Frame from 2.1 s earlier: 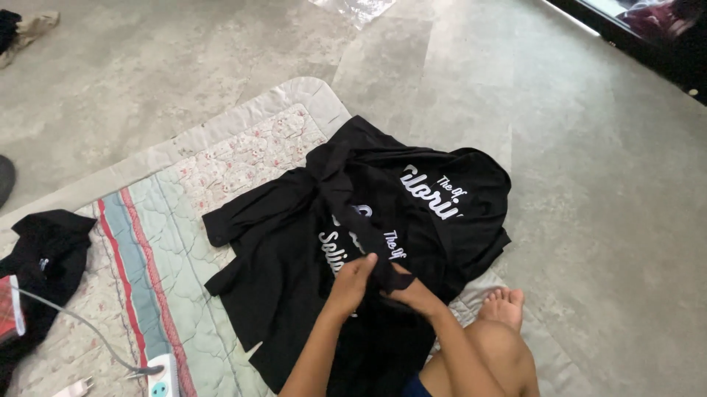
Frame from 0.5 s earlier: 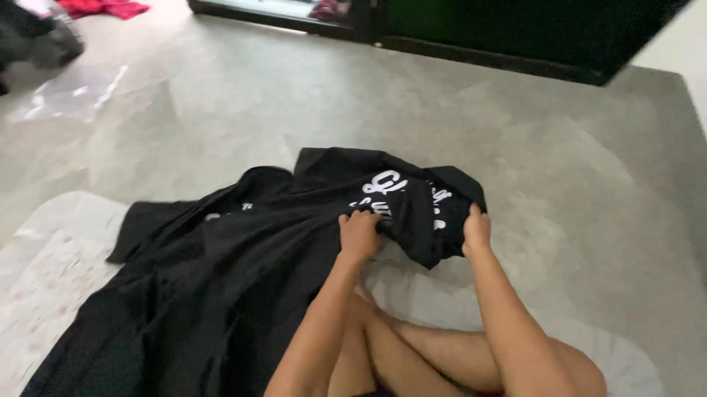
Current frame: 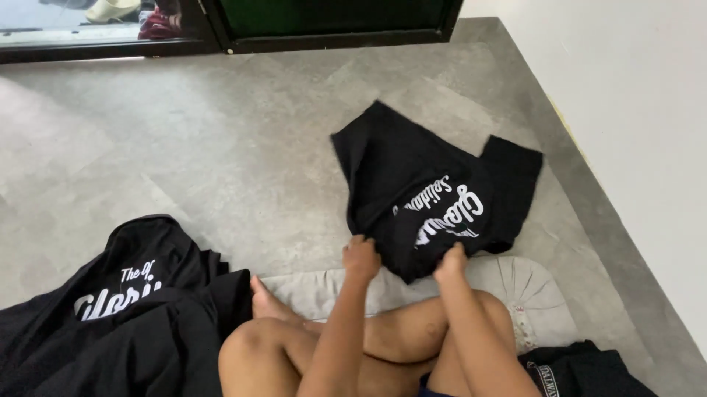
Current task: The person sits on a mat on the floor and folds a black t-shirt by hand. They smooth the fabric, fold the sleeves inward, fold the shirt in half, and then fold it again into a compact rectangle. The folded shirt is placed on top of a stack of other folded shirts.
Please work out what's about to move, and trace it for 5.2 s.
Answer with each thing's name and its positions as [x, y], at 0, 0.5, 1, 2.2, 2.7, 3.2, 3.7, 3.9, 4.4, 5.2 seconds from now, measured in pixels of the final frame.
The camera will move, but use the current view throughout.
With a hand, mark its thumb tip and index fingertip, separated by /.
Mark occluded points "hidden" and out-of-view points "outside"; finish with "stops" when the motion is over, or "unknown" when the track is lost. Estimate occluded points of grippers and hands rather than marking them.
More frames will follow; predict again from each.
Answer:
black shirt with white lettering: [431, 193] [394, 202] [386, 196] [351, 208] [341, 215] [349, 214] [349, 209] [349, 203] [343, 185] [341, 197]
left hand: [377, 254]/[373, 243] [332, 262]/[324, 267] [339, 257]/[323, 270] [343, 274]/[315, 285] [326, 261]/[320, 282] [319, 254]/[301, 259] [327, 268]/[308, 266] [323, 254]/[308, 248] [279, 215]/[254, 208] [272, 253]/[263, 258]
right hand: [456, 229]/[450, 241] [338, 293]/[339, 291] [386, 267]/[392, 261] [404, 262]/[414, 239] [411, 264]/[424, 240] [382, 309]/[381, 312] [428, 219]/[439, 224] [429, 217]/[431, 220] [424, 241]/[426, 248] [416, 241]/[417, 237]

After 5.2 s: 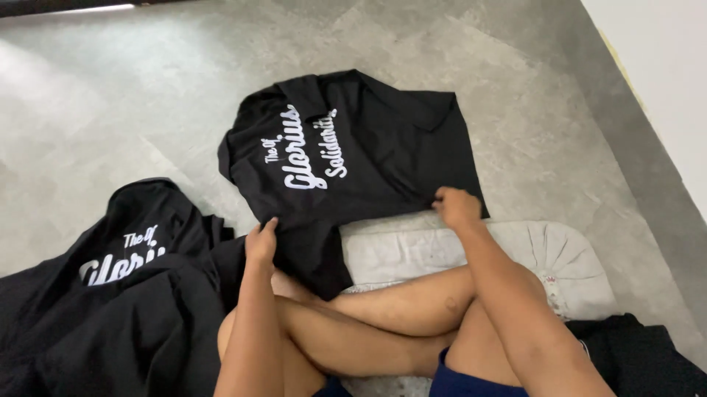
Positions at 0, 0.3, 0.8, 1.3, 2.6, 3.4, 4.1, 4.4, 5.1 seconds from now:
black shirt with white lettering: [351, 154] [367, 164] [377, 171] [372, 165] [363, 155] [367, 162] [370, 168] [375, 174] [368, 181]
left hand: [278, 216]/[269, 221] [292, 236]/[281, 233] [326, 285]/[323, 283] [283, 238]/[270, 249] [350, 234]/[332, 231] [341, 239]/[333, 237] [355, 246]/[354, 239] [369, 259]/[359, 256] [405, 236]/[391, 210]
right hand: [435, 203]/[436, 199] [441, 234]/[448, 223] [417, 262]/[419, 250] [489, 204]/[497, 201] [436, 222]/[428, 205] [427, 227]/[424, 215] [530, 197]/[524, 210] [525, 219]/[535, 230] [431, 175]/[429, 159]

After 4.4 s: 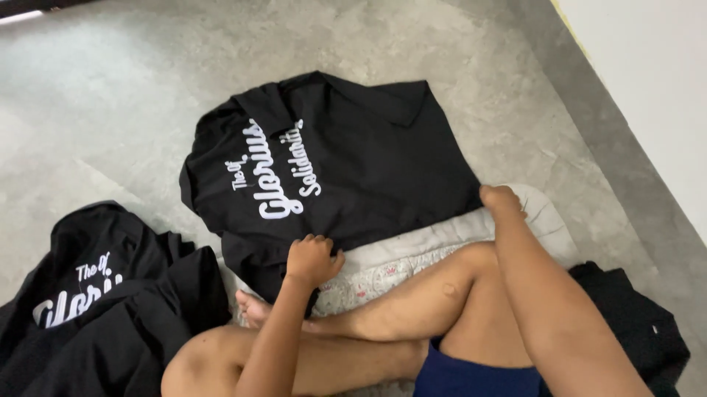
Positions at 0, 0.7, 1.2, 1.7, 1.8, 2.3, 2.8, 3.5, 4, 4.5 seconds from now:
black shirt with white lettering: [331, 165] [327, 173] [323, 166] [329, 149] [327, 148] [331, 156] [331, 159] [326, 160] [331, 163] [320, 165]
left hand: [338, 254]/[329, 252] [371, 224]/[354, 200] [373, 225]/[355, 201] [373, 225]/[355, 201] [373, 225]/[355, 201] [376, 226]/[358, 202] [333, 246]/[305, 221] [286, 261]/[250, 260] [255, 235]/[242, 241] [257, 251]/[232, 251]
right hand: [487, 188]/[499, 197] [391, 157]/[387, 140] [387, 112]/[386, 112] [357, 156]/[351, 135] [373, 147]/[367, 128] [439, 177]/[445, 147] [379, 239]/[377, 212] [419, 209]/[439, 191] [286, 301]/[300, 273] [298, 282]/[310, 294]

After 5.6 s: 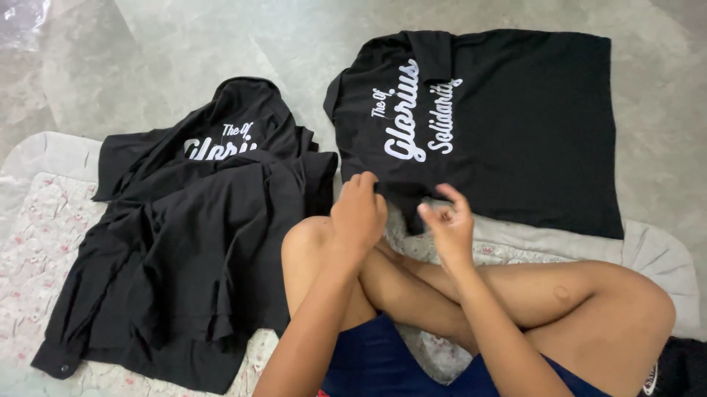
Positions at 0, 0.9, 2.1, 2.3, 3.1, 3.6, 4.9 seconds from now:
left hand: [374, 196]/[375, 186] [363, 200]/[370, 168] [374, 240]/[377, 241] [382, 212]/[383, 207] [414, 82]/[412, 79] [368, 126]/[350, 146] [371, 175]/[370, 177]
right hand: [421, 206]/[441, 188] [449, 205]/[438, 193] [593, 237]/[590, 232] [607, 212]/[607, 208] [617, 165]/[617, 169] [605, 186]/[613, 189] [604, 216]/[605, 225]

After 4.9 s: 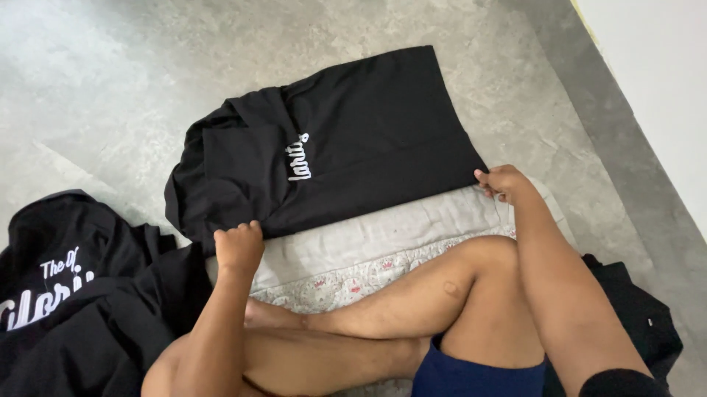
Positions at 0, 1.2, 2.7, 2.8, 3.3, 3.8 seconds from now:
black shirt with white lettering: [331, 149] [336, 158] [335, 160] [334, 161] [337, 164] [351, 181]
left hand: [249, 235]/[250, 237] [227, 205]/[220, 209] [325, 255]/[310, 214] [307, 245]/[304, 232] [291, 242]/[289, 236] [270, 220]/[266, 219]
right hand: [476, 174]/[481, 181] [353, 171]/[355, 165] [433, 213]/[425, 187] [439, 208]/[432, 193] [441, 196]/[439, 195] [422, 206]/[421, 189]

